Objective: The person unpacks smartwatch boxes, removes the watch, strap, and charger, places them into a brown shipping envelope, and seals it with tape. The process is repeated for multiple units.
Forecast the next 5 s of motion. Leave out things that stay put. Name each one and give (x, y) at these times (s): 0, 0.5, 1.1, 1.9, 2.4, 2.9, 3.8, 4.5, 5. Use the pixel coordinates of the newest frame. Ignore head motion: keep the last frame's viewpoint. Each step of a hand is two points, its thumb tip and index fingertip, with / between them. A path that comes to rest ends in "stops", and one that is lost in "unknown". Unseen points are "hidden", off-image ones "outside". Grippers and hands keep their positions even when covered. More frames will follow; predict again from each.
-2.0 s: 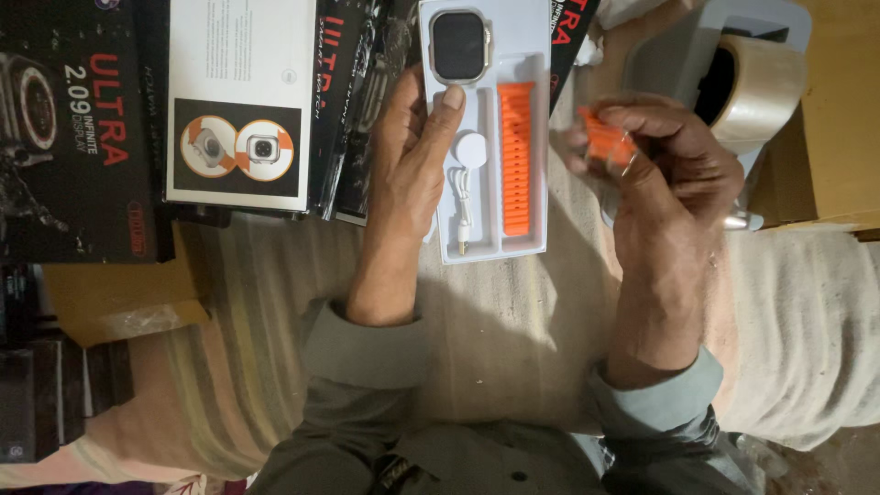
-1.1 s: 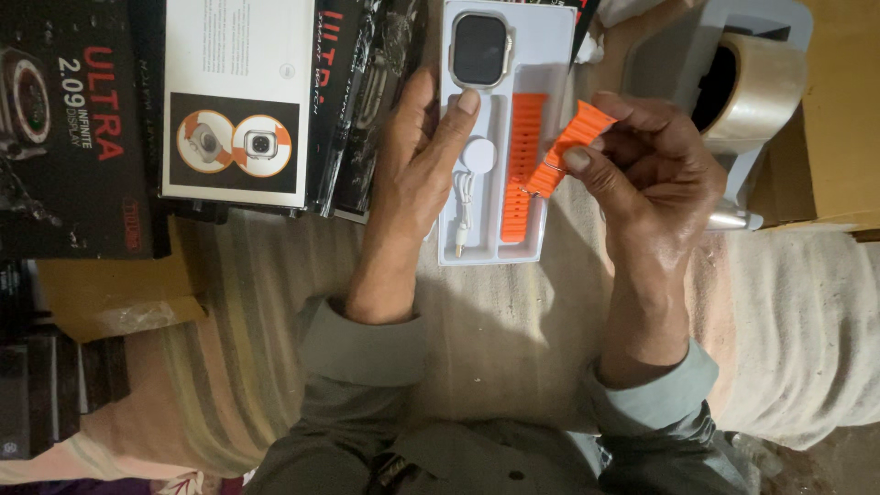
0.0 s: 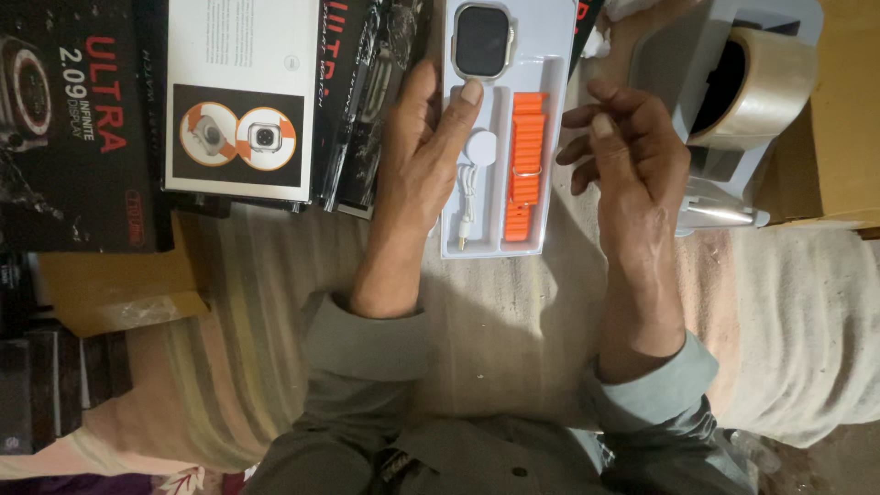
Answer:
white tray with smartwatch and charger: (502, 127) (497, 128) (504, 88) (500, 116) (530, 132) (546, 149) (523, 138) (522, 130) (531, 143)
orange watch strap with buckle: (527, 161) (530, 155) (560, 96) (534, 145) (553, 163) (571, 181) (543, 185) (558, 135) (556, 141)
white user manual leaflet: hidden hidden (437, 208) (736, 79) (576, 142) (656, 93) (578, 150) (528, 171) (512, 179)
left hand: (476, 88)/(484, 58) (463, 80)/(468, 46) (441, 81)/(450, 33) (449, 73)/(462, 30) (487, 96)/(494, 71) (510, 114)/(523, 79) (513, 97)/(505, 90) (512, 98)/(498, 61) (522, 106)/(523, 70)
right hand: (607, 120)/(597, 97) (545, 158)/(551, 138) (449, 199)/(450, 161) (743, 86)/(713, 116) (604, 132)/(601, 133) (666, 119)/(676, 127) (599, 170)/(608, 156) (538, 182)/(563, 205) (536, 167)/(557, 168)

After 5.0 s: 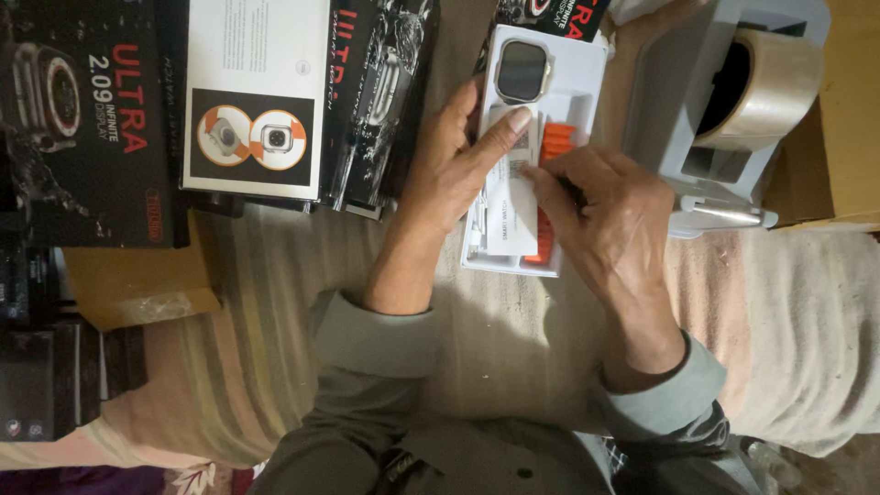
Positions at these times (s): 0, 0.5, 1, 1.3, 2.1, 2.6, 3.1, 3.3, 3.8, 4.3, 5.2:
white tray with smartwatch and charger: (531, 151) (520, 165) (877, 98) outside (768, 113) hidden hidden hidden hidden hidden hidden
orange watch strap with buckle: (554, 148) (539, 199) (781, 160) (795, 147) (697, 139) hidden hidden hidden hidden hidden hidden
white user manual leaflet: (513, 186) (495, 192) (825, 78) (849, 71) hidden hidden hidden hidden hidden hidden hidden
black Ultra smartwatch box: (550, 15) (550, 15) (550, 23) outside (754, 61) (708, 90) (562, 152) (554, 149) (551, 152) (547, 142) (573, 96)
left hand: (521, 116)/(523, 82) (486, 103)/(517, 92) (558, 98)/(492, 25) (565, 72)/outside (620, 162)/outside (588, 223)/(720, 66) (534, 112)/(494, 63) (530, 116)/(508, 65) (536, 110)/(513, 36) (537, 118)/(529, 53) (595, 172)/(607, 126)
right hand: (535, 173)/(556, 174) (559, 157)/(550, 158) outside/(850, 157) outside (800, 96)/(751, 87) (718, 110)/(696, 76) (608, 127)/(613, 80) (596, 122)/(608, 75) (579, 108)/(634, 40) unknown

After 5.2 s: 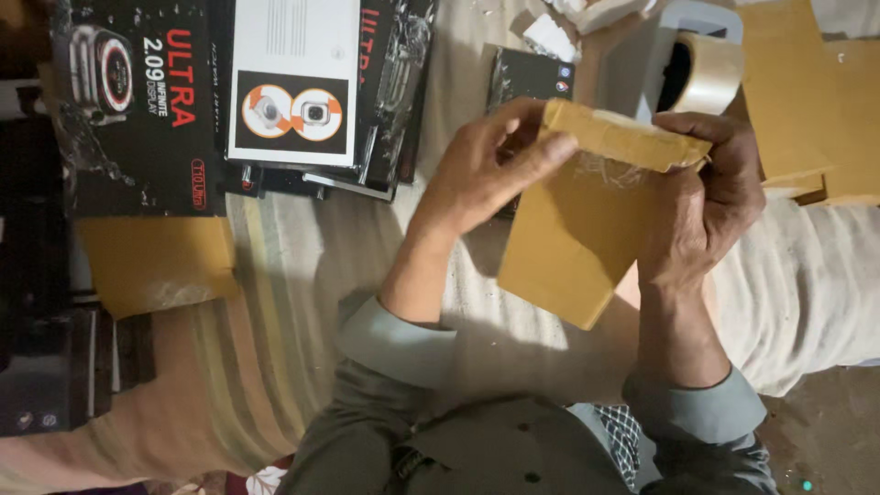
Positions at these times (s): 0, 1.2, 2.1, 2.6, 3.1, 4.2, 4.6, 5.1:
black Ultra smartwatch box: (529, 89) (529, 89) (529, 89) (529, 89) (529, 89) (845, 204) (763, 189) (570, 215)
brown cardboard mailer box: (591, 213) (552, 245) (534, 273) (573, 296) (482, 217) (527, 242) (523, 255) (519, 234)
left hand: (555, 139)/(560, 116) (544, 198)/(529, 204) (505, 201)/(514, 171) (538, 261)/(570, 212) (479, 133)/(504, 92) (505, 160)/(520, 135) (512, 165)/(531, 133) (522, 203)/(514, 114)
right hand: (678, 152)/(671, 137) (641, 129)/(632, 179) (597, 241)/(609, 187) (666, 320)/(663, 274) (593, 256)/(610, 225) (747, 262)/(833, 241) (632, 256)/(679, 206) (539, 258)/(668, 196)

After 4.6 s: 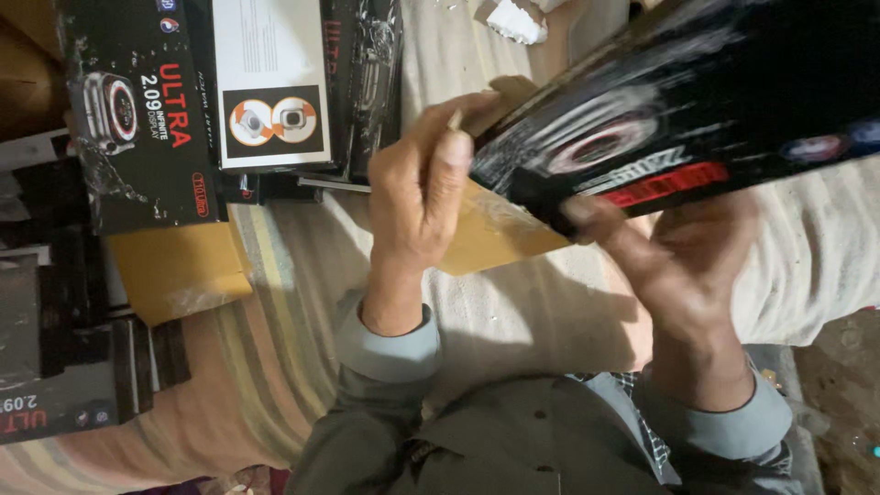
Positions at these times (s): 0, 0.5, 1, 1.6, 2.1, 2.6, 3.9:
black Ultra smartwatch box: (674, 117) (508, 172) (533, 122) hidden hidden hidden hidden
brown cardboard mailer box: (502, 227) (498, 209) (527, 174) (512, 183) (508, 182) (507, 225) (511, 217)
left hand: (451, 132)/(475, 103) (466, 167)/(456, 87) (493, 134)/(479, 108) (452, 130)/(462, 107) (501, 132)/(475, 130) (533, 150)/(514, 121) (611, 183)/(632, 170)
right hand: (591, 209)/(627, 153) (509, 225)/(621, 147) (578, 143)/(602, 125) (570, 122)/(574, 108) (572, 134)/(563, 125) (582, 156)/(594, 133) (690, 188)/(677, 204)

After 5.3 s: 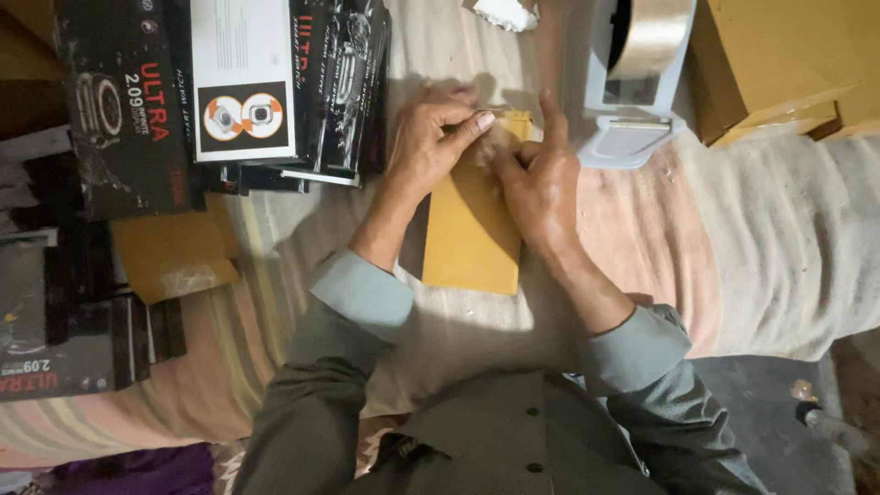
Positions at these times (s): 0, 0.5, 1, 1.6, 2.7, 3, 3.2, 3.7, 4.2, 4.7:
brown cardboard mailer box: (476, 206) (487, 230) (500, 258) (516, 331) (513, 271) (554, 239) (505, 253) (444, 191) (460, 147) (472, 172)
strip of clear tape: (498, 132) (498, 138) (512, 156) (523, 269) (507, 291) hidden hidden hidden hidden hidden
left hand: (492, 117)/(487, 113) (493, 123)/(487, 126) (504, 136)/(481, 158) (516, 248)/(508, 249) (484, 262)/(488, 247) (574, 334)/(548, 252) (558, 296)/(495, 227) (374, 172)/(370, 162) (451, 126)/(383, 95) (413, 181)/(388, 156)
right hand: (500, 152)/(552, 88) (498, 145)/(525, 122) (507, 179)/(541, 154) (497, 287)/(524, 253) (557, 287)/(542, 250) (561, 277)/(550, 233) (513, 254)/(521, 220) (540, 130)/(538, 135) (507, 94)/(534, 88) (554, 131)/(563, 113)

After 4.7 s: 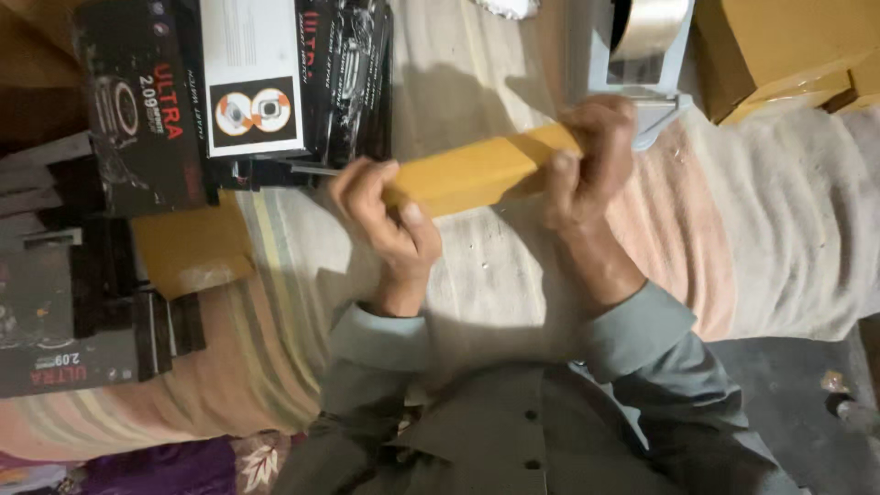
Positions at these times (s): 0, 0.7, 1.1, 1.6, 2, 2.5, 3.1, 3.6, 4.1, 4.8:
brown cardboard mailer box: (481, 169) (496, 179) (489, 187) (482, 197) (483, 191) (476, 226) (519, 252) outside hidden hidden
left hand: (422, 175)/(400, 153) (486, 199)/(462, 159) (466, 156)/(457, 152) (476, 267)/(459, 168) (460, 194)/(416, 145) (438, 210)/(405, 189) (407, 233)/(420, 195) (463, 219)/(462, 220) (491, 166)/(484, 175) (512, 92)/(519, 101)
right hand: (557, 125)/(566, 108) (493, 200)/(524, 147) (487, 164)/(503, 142) (495, 256)/(479, 161) (499, 178)/(531, 123) (511, 208)/(549, 167) (618, 230)/(614, 215) outside (681, 117)/(682, 106) (275, 139)/(257, 65)

